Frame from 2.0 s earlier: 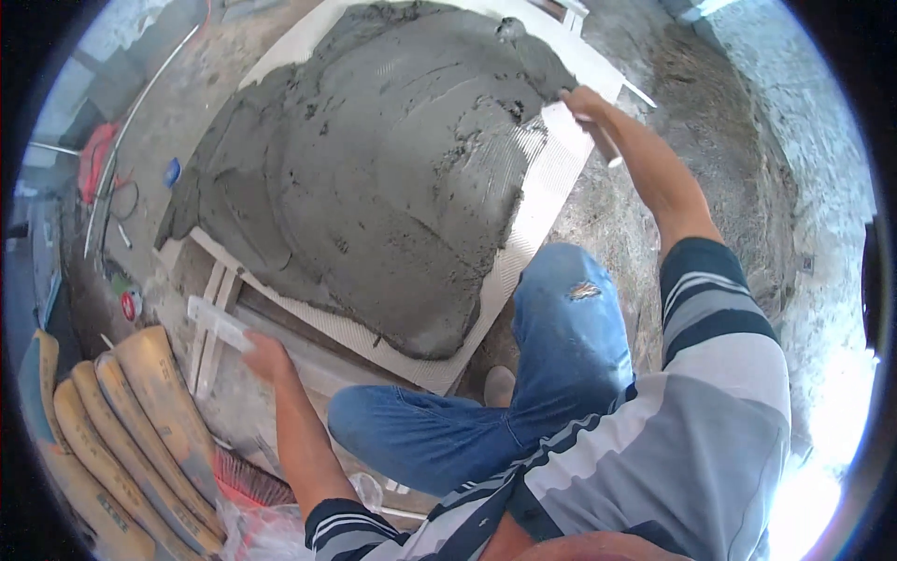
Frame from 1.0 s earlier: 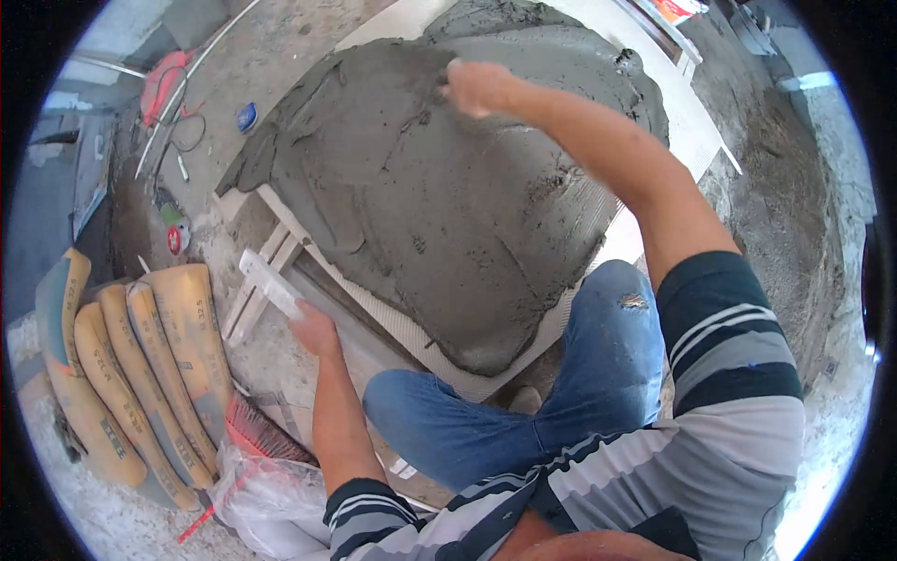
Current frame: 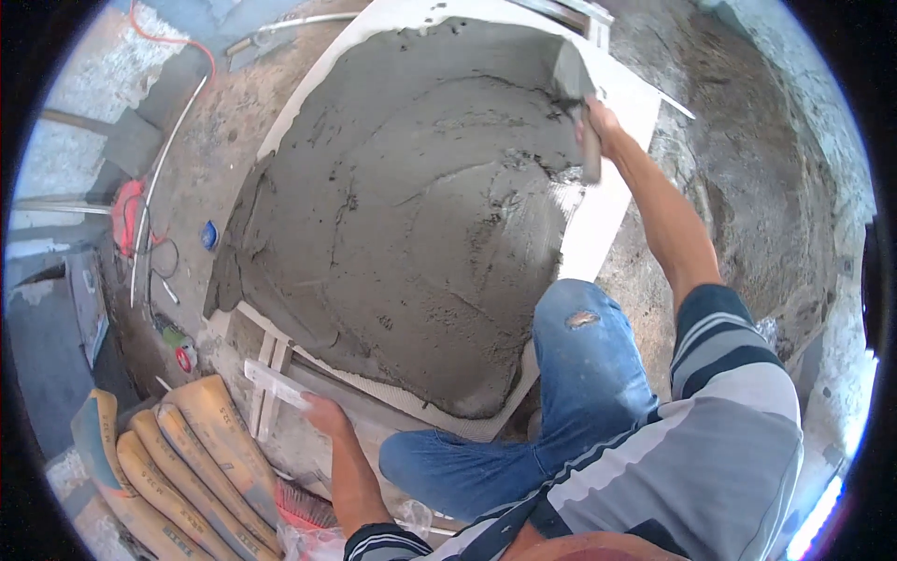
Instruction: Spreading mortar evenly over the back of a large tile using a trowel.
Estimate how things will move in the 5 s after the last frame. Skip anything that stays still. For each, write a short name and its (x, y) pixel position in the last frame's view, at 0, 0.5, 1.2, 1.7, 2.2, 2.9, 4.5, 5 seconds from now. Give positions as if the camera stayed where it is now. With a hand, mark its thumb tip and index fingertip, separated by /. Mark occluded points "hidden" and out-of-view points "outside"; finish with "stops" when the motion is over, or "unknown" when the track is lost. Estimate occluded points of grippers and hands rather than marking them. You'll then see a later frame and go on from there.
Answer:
wooden-handled trowel: (575, 87) (370, 101) (352, 112) (315, 175) (294, 203) (288, 231) (329, 304) (342, 368)
left hand: (304, 392)/(309, 409) (302, 395)/(310, 413) (306, 394)/(314, 411) (308, 388)/(312, 407) (309, 386)/(316, 403) (310, 382)/(318, 400) (311, 386)/(318, 388) (305, 399)/(315, 394)
right hand: (587, 96)/(579, 108) (390, 89)/(408, 104) (365, 109)/(387, 124) (328, 173)/(355, 178) (306, 209)/(315, 180) (311, 231)/(307, 204) (343, 304)/(363, 281) (355, 359)/(377, 347)

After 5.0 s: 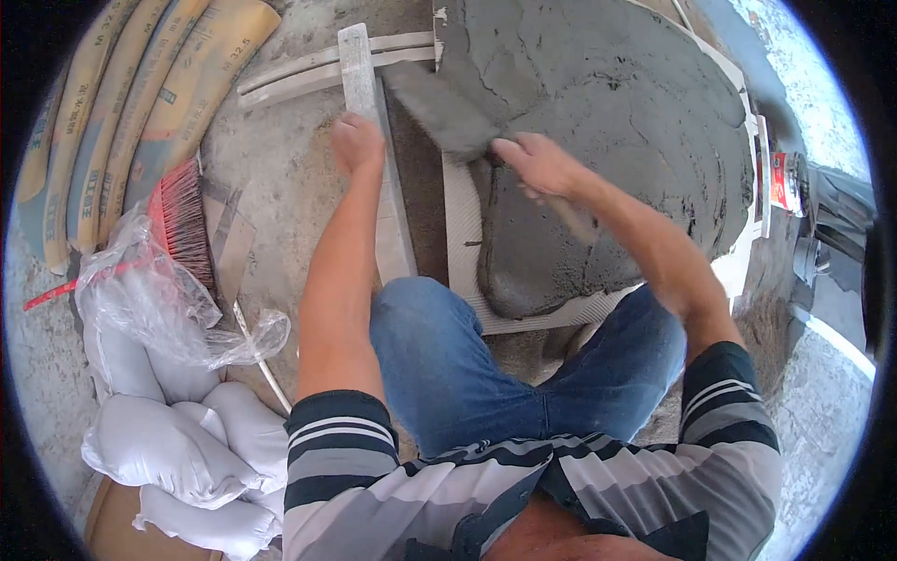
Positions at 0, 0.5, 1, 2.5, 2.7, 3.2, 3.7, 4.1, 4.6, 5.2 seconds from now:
wooden-handled trowel: (465, 132) (604, 179) (463, 286) (553, 300) (577, 320) (627, 304) (598, 287) (728, 255) (578, 254) (566, 225)
left hand: (349, 115)/(353, 125) (343, 107)/(350, 122) (274, 193)/(279, 184) (430, 545)/(430, 502) (425, 527)/(426, 488) (437, 461)/(439, 434) (410, 400)/(413, 384) (421, 382)/(421, 376) (428, 409)/(423, 397) (424, 460)/(418, 448)
right hand: (502, 141)/(512, 159) (642, 196)/(642, 188) (517, 280)/(517, 256) (600, 275)/(587, 263) (628, 291)/(615, 282) (674, 289)/(665, 280) (612, 316)/(620, 304) (722, 267)/(714, 276) (607, 265)/(598, 279) (594, 240)/(608, 216)

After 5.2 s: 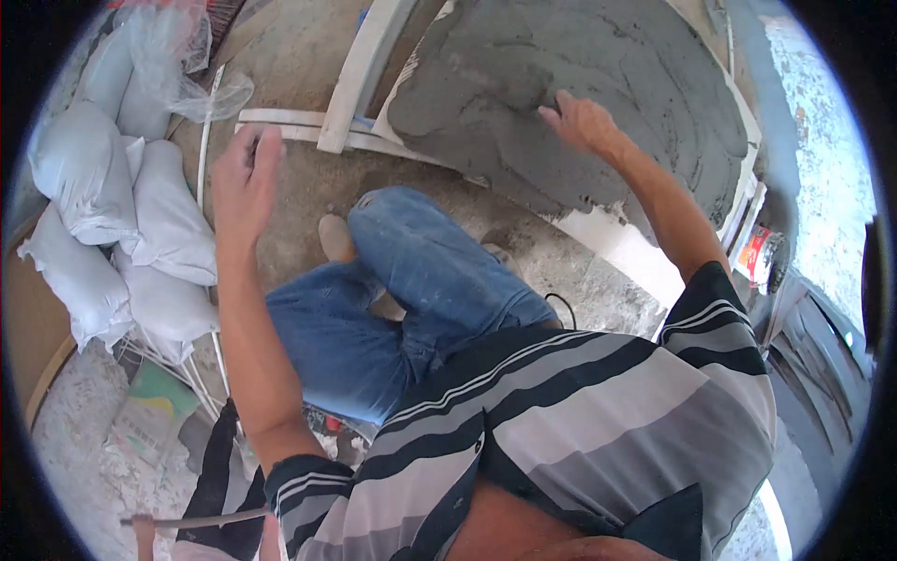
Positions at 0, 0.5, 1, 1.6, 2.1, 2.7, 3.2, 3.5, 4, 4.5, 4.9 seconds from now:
wooden-handled trowel: (521, 93) (482, 129) (497, 41) (493, 27) (457, 82) (477, 155) (561, 41) (489, 60) (528, 30) (562, 6) outside
left hand: (275, 127)/(278, 140) (276, 122)/(277, 131) (260, 160)/(264, 169) (239, 187)/(250, 193) (252, 182)/(258, 190) (249, 189)/(255, 197) (265, 179)/(264, 190) (249, 191)/(249, 195) (305, 80)/(313, 67) (336, 101)/(331, 103) (327, 162)/(315, 160)
right hand: (540, 112)/(564, 111) (513, 129)/(534, 134) (522, 46)/(546, 39) (517, 35)/(549, 42) (484, 88)/(509, 76) (520, 169)/(532, 150) (565, 65)/(581, 60) (523, 61)/(546, 62) outside (475, 32)/(480, 26) outside/(622, 19)

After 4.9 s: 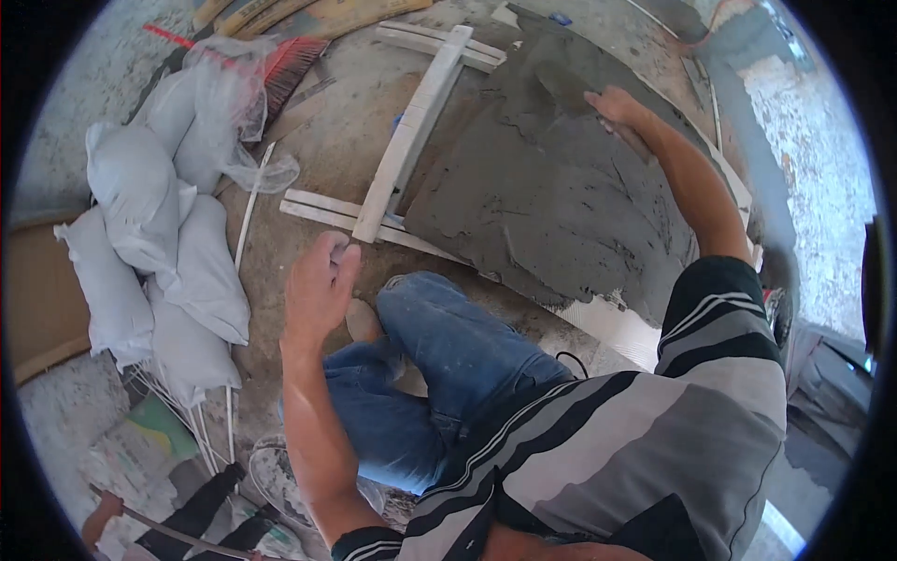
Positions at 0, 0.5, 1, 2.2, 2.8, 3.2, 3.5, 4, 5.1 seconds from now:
wooden-handled trowel: (572, 95) (506, 162) (557, 139) (555, 122) (639, 123) (628, 153) (643, 168) (675, 284) (701, 260)
left hand: (359, 249)/(349, 247) (332, 275)/(326, 272) (350, 187)/(341, 189) (436, 74)/(423, 76) (435, 74)/(423, 77) (433, 70)/(422, 75) (427, 72)/(416, 79) (424, 70)/(415, 79) (426, 69)/(425, 64)
right hand: (586, 92)/(605, 116) (529, 169)/(544, 175) (567, 154)/(573, 175) (563, 142)/(581, 147) (638, 128)/(650, 145) (626, 164)/(635, 181) (637, 169)/(627, 190) (676, 293)/(671, 309) (701, 263)/(693, 283)

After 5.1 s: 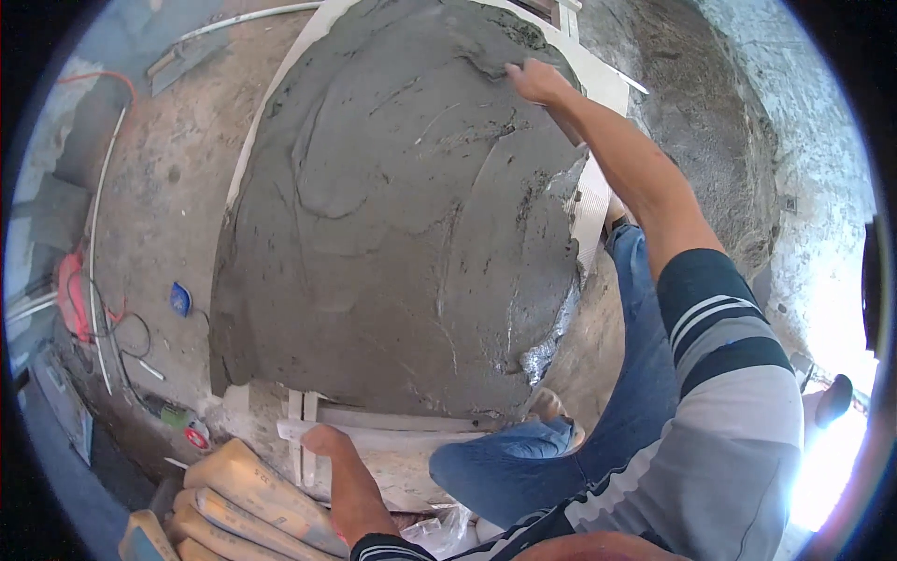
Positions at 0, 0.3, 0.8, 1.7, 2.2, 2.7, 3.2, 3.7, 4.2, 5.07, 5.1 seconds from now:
wooden-handled trowel: (493, 62) (528, 64) (380, 83) (332, 163) (381, 47) (320, 35) (311, 104) (284, 194) (312, 258) (248, 360) (244, 365)
left hand: (327, 433)/(318, 433) (331, 436)/(324, 430) (316, 443)/(313, 447) (317, 450)/(315, 456) (333, 435)/(330, 437) (313, 440)/(322, 440) (311, 439)/(323, 437) (314, 435)/(325, 431) (324, 435)/(328, 435) (317, 431)/(328, 430) (316, 430)/(329, 429)
right hand: (506, 69)/(524, 75) (544, 67)/(535, 85) (403, 78)/(419, 96) (364, 181)/(394, 182) (406, 44)/(439, 49) (345, 29)/(341, 29) (332, 121)/(337, 118) (299, 216)/(308, 204) (338, 286)/(349, 262) (256, 355)/(266, 332) (251, 363)/(258, 339)

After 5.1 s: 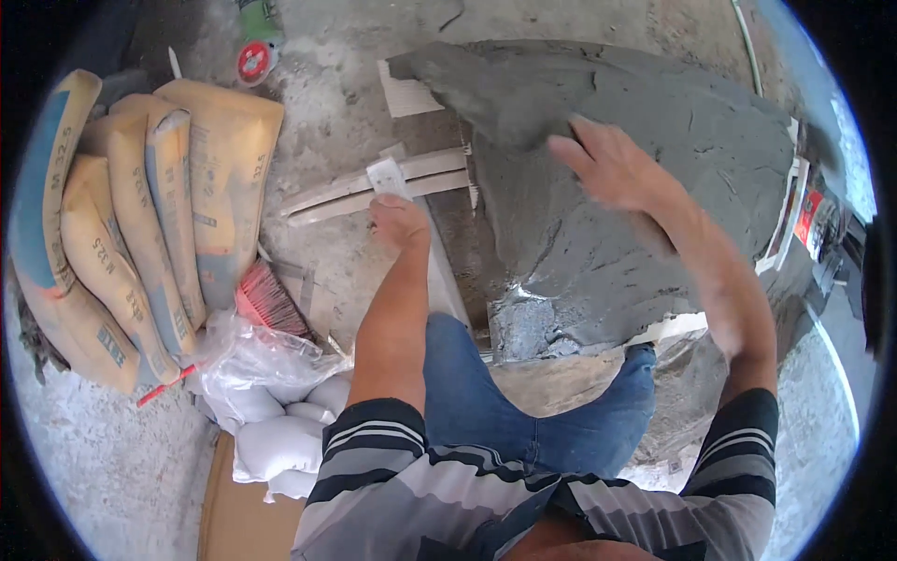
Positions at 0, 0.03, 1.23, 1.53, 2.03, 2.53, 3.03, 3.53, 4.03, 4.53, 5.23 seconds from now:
wooden-handled trowel: (530, 123) (514, 116) (558, 168) (595, 192) (429, 62) (493, 94) (651, 148) (706, 178) (767, 174) (762, 193) (785, 156)
left hand: (378, 197)/(378, 206) (379, 197)/(379, 205) (383, 194)/(383, 201) (384, 194)/(383, 201) (386, 194)/(384, 200) (369, 198)/(366, 202) (360, 198)/(358, 198) (349, 197)/(342, 196) (341, 182)/(339, 184) (341, 277)/(323, 272) (556, 413)/(542, 402)
right hand: (567, 148)/(580, 146) (544, 136)/(558, 130) (592, 210)/(607, 203) (620, 238)/(636, 232) (452, 73)/(471, 58) (532, 130)/(558, 123) (661, 197)/(673, 204) (711, 210)/(717, 215) (775, 194)/(773, 202) (772, 211)/(770, 215) (791, 171)/(788, 163)

